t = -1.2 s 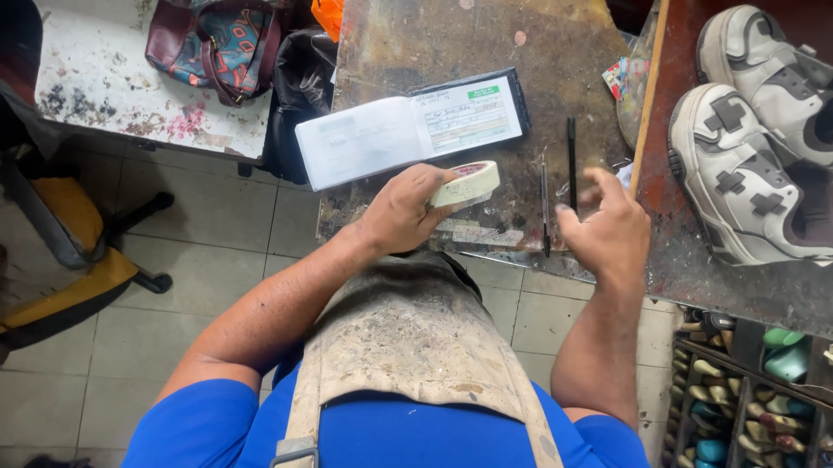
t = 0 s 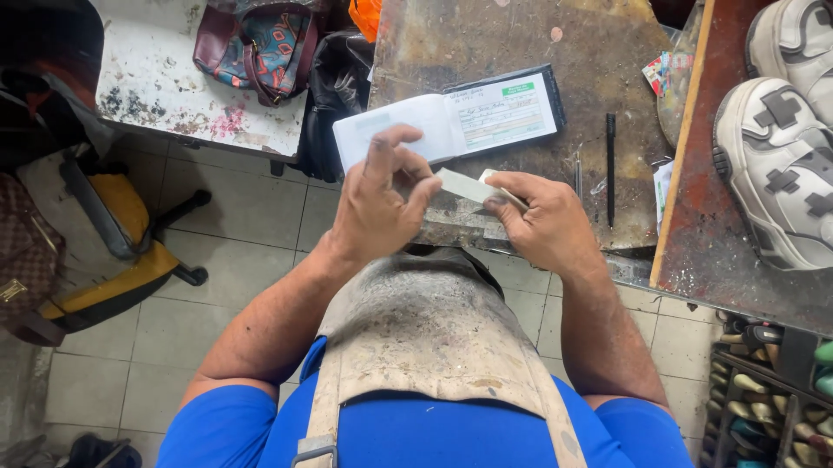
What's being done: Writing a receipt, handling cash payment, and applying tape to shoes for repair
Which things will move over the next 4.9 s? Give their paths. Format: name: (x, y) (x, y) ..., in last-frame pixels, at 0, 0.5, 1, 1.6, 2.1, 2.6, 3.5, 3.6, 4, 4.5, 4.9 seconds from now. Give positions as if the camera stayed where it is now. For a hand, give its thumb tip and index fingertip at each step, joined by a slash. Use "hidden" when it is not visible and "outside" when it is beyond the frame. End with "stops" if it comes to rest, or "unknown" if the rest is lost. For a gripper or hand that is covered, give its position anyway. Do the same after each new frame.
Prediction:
roll of masking tape: (505, 191) (479, 193) (483, 171) (476, 193) stops
strip of masking tape: (465, 186) (447, 187) (420, 182) (514, 237) (773, 381) outside outside outside outside hidden hidden
white and grey sneaker: (781, 175) (781, 175) (781, 175) (781, 175) (781, 175) (766, 173) (757, 133) stops
white and grey sneaker: (797, 45) (797, 45) (797, 45) (797, 45) (797, 45) (797, 45) outside outside outside outside outside
left hand: (440, 180)/(419, 131) (448, 196)/(457, 140) (402, 149)/(400, 117) (505, 249)/(544, 171) (822, 274)/outside (810, 243)/outside (821, 249)/outside outside outside (831, 219)/outside (826, 219)/outside
right hand: (487, 197)/(484, 180) (460, 200)/(458, 175) (438, 194)/(423, 186) (522, 239)/(523, 229) (791, 386)/(770, 377) outside outside outside outside (809, 259)/(826, 231) (802, 251)/outside

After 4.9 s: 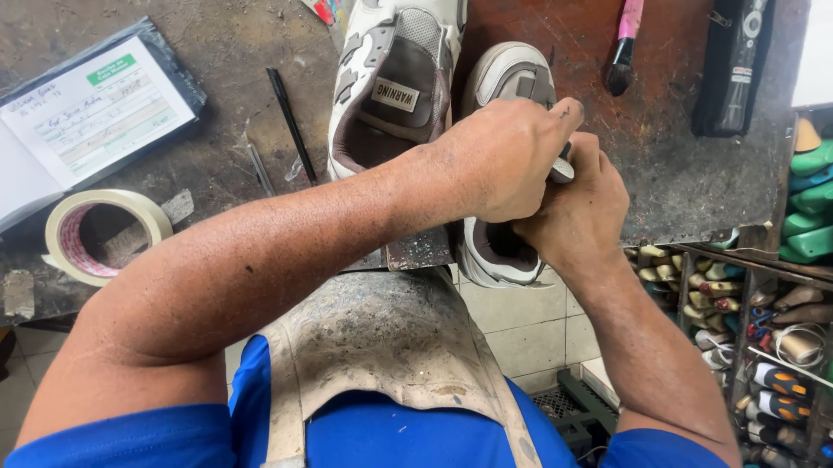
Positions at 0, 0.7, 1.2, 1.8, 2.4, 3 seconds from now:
roll of masking tape: (108, 237) (108, 237) (108, 237) (98, 255) (160, 221) outside
receipt book: (65, 130) (65, 130) (65, 130) (77, 144) (117, 116) (53, 185)
white and grey sneaker: (394, 83) (399, 67) (404, 110) (352, 150) stops
white and grey sneaker: (510, 166) (521, 176) (519, 129) (442, 253) stops
left hand: (520, 165)/(546, 145) (476, 187)/(497, 130) (396, 264)/(394, 188) outside (103, 194)/(53, 143) (46, 348)/outside
right hand: (522, 200)/(561, 155) (536, 219)/(529, 197) (494, 229)/(506, 203) (136, 309)/(84, 290) (160, 272)/(164, 256) (170, 238)/(149, 218)

